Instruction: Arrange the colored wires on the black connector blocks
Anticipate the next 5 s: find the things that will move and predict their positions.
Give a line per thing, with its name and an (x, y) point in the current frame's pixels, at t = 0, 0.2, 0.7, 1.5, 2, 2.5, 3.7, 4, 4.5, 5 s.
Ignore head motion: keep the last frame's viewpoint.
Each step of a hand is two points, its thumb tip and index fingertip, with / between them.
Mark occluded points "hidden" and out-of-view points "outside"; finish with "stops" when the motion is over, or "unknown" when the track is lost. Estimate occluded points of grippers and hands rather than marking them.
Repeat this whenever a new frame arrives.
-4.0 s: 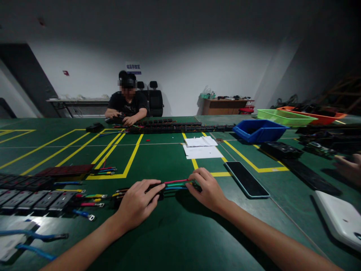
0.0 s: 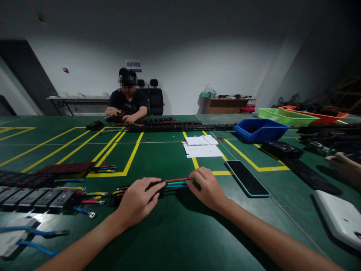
right hand: (188, 181)/(189, 182) (187, 182)/(189, 184) (187, 182)/(189, 185) (190, 181)/(190, 183) (190, 181)/(189, 182) (192, 179)/(191, 182) (191, 177)/(191, 180) (191, 174)/(191, 178) (189, 174)/(195, 184) (189, 175)/(197, 186)

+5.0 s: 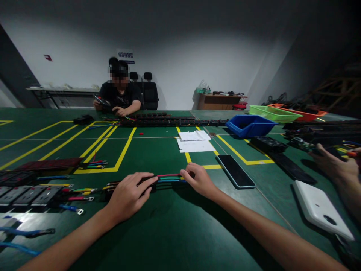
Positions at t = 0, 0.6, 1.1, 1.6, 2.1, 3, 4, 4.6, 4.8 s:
right hand: (181, 170)/(189, 180) (182, 171)/(189, 178) (181, 167)/(190, 179) (183, 171)/(188, 178) (182, 172)/(187, 179) (184, 171)/(186, 177) (183, 172)/(188, 179) (184, 176)/(181, 178) (183, 169)/(186, 177)

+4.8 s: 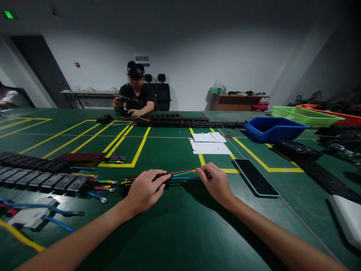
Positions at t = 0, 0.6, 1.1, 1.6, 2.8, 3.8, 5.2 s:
left hand: (162, 184)/(171, 175) (162, 184)/(171, 175) (163, 185)/(170, 176) (160, 184)/(158, 185) (167, 191)/(164, 176) (165, 185)/(165, 171) (165, 183)/(165, 170)
right hand: (198, 170)/(200, 177) (196, 169)/(201, 177) (198, 170)/(202, 177) (197, 170)/(198, 176) (195, 172)/(196, 181) (194, 174)/(195, 174) (203, 166)/(200, 163)

